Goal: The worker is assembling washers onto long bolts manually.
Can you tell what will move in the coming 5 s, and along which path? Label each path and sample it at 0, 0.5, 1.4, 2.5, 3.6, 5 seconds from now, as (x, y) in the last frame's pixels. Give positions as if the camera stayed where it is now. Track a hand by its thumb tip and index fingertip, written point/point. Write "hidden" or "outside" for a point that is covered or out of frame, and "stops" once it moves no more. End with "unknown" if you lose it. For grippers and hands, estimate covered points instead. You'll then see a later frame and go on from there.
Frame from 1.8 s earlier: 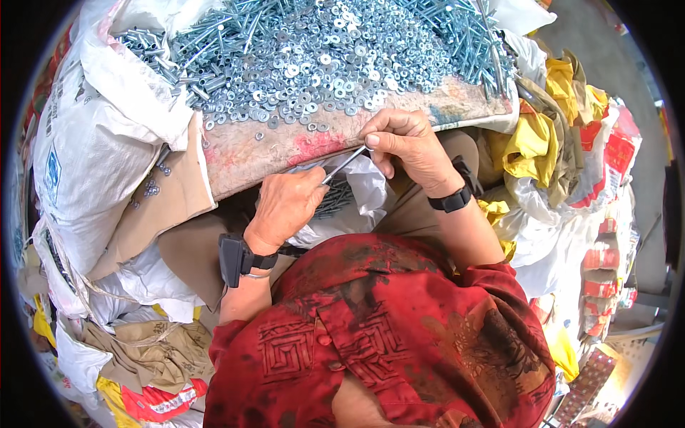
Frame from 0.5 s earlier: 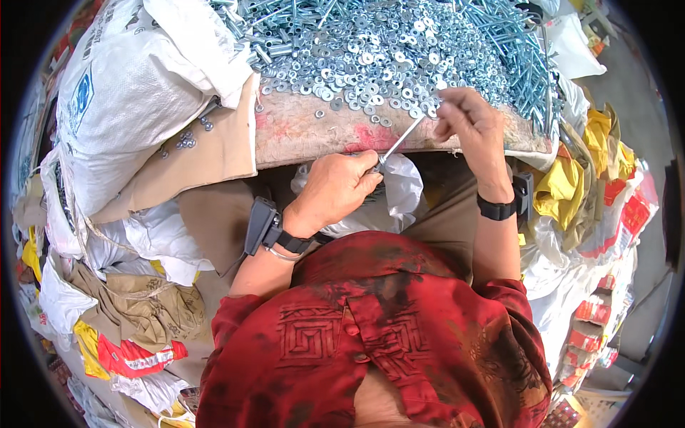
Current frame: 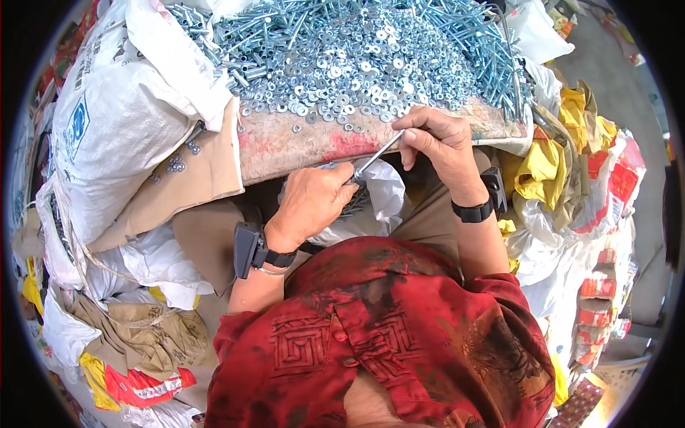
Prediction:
long silver bolt: (379, 154) (391, 153) (385, 109) (392, 118) (375, 180) hidden
left hand: (356, 187)/(340, 182) (366, 188)/(355, 180) (375, 161)/(364, 152) (355, 151)/(348, 151) (350, 210)/(348, 211) (251, 80)/(256, 71)
right hand: (408, 128)/(399, 124) (406, 144)/(391, 142) (423, 112)/(392, 113) (370, 121)/(367, 131) (363, 182)/(376, 193) (377, 125)/(380, 122)

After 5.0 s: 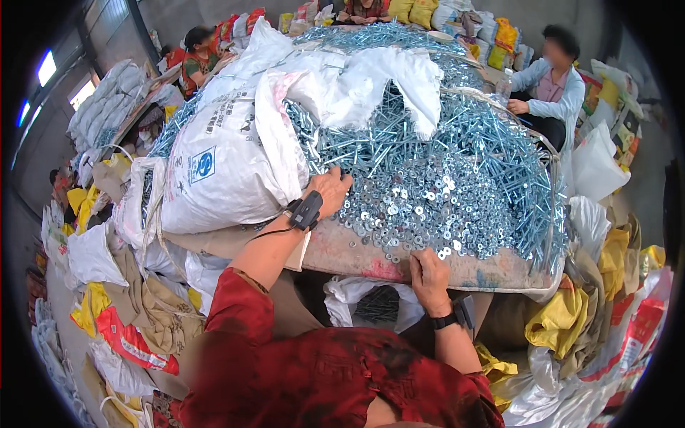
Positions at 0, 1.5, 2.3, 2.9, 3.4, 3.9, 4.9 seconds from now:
bunch of short metal sleeves: hidden (343, 162) (377, 193) (352, 202) (355, 209) (338, 202) (354, 223)
left hand: (338, 187)/(344, 181) (340, 151)/(345, 158) (384, 174)/(385, 175) (354, 181)/(360, 187) (356, 189)/(364, 191) (349, 195)/(352, 190) (360, 213)/(363, 210)
right hand: (413, 257)/(416, 256) (412, 256)/(413, 255) (413, 257)/(415, 257) (411, 260)/(414, 258) (411, 261)/(413, 258) (411, 260)/(412, 257) (403, 198)/(403, 198)

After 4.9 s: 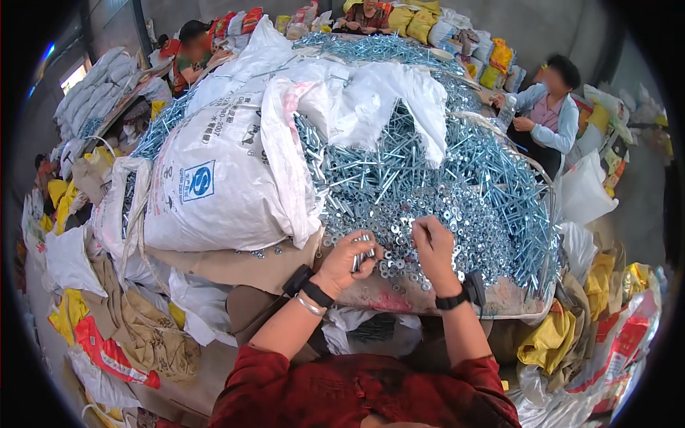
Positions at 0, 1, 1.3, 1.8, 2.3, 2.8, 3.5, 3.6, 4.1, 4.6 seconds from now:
bunch of short metal sleeves: (362, 253) (340, 243) (337, 242) (342, 242) (338, 241) (336, 242) (350, 255) (349, 254) (348, 248) (352, 255)
left hand: (369, 242)/(372, 239) (347, 229)/(347, 228) (343, 227)/(343, 227) (337, 222)/(342, 227) (346, 229)/(345, 229) (346, 227)/(341, 228) (355, 239)/(361, 237) stops
right hand: (414, 229)/(413, 229) (361, 210)/(362, 203) (362, 217)/(365, 208) (355, 216)/(360, 205) (349, 213)/(356, 202) (356, 206)/(358, 201) (440, 191)/(448, 188) (427, 172)/(431, 166) (374, 158)/(381, 155) (432, 287)/(439, 279)

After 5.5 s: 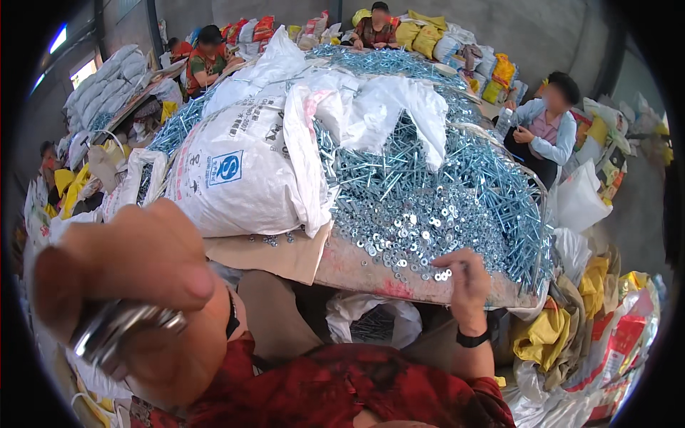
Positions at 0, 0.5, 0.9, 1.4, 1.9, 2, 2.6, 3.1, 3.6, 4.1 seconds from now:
bunch of short metal sleeves: (120, 330) hidden hidden hidden hidden outside (369, 290) (363, 293) (356, 278) (371, 287)
long silver bolt: (468, 276) (598, 250) (617, 263) (631, 325) hidden (603, 366) (447, 310) (417, 301) (431, 284) (422, 292)
right hand: (453, 263)/(453, 259) (641, 332)/(646, 311) (618, 364)/(628, 359) unknown

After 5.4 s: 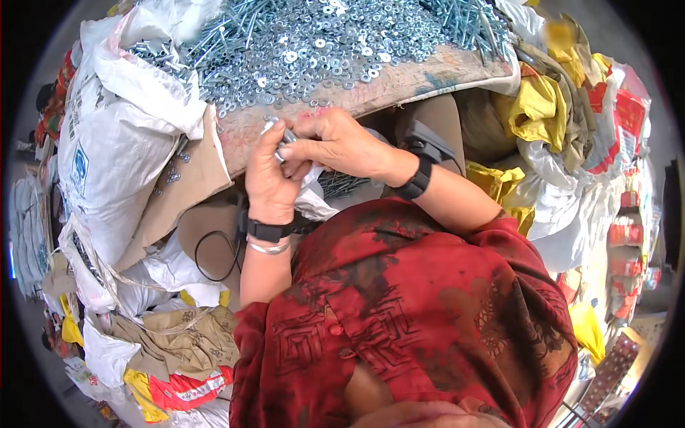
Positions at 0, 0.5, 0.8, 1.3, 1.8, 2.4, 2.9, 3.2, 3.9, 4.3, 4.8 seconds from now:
bunch of short metal sleeves: (280, 141) (283, 137) (253, 137) (265, 136) (270, 138) (301, 142) (290, 140) (255, 139) (290, 148) (305, 147) (313, 143)
long silver bolt: (289, 136) (271, 109) (224, 108) (258, 106) (261, 103) (313, 108) (298, 106) (251, 95) (303, 102) (322, 104) (326, 102)
left hand: (273, 123)/(284, 124) (298, 128)/(297, 121) (261, 123)/(261, 110) (285, 131)/(286, 125) (292, 131)/(291, 126) (299, 150)/(301, 130) (293, 139)/(288, 130) (270, 139)/(269, 129) (312, 149)/(309, 148) (324, 152)/(324, 149) (324, 150)/(323, 146)
right hand: (282, 158)/(304, 163) (458, 37)/(452, 42) unknown

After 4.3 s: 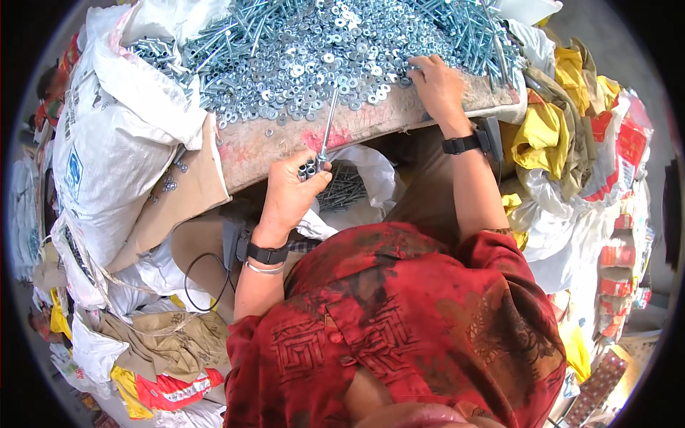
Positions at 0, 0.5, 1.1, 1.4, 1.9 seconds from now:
bunch of short metal sleeves: (308, 169) (316, 165) (318, 164) (320, 162) (278, 156)
long silver bolt: (329, 125) (332, 123) (347, 132) (331, 118) (290, 118)
left hand: (326, 176)/(327, 173) (327, 173)/(326, 168) (329, 168)/(323, 160) (325, 161)/(323, 147) (300, 160)/(294, 149)
right hand: (412, 70)/(414, 61) (411, 75)/(412, 73) (346, 129)/(347, 126) (288, 135)/(278, 135) (335, 99)/(324, 108)

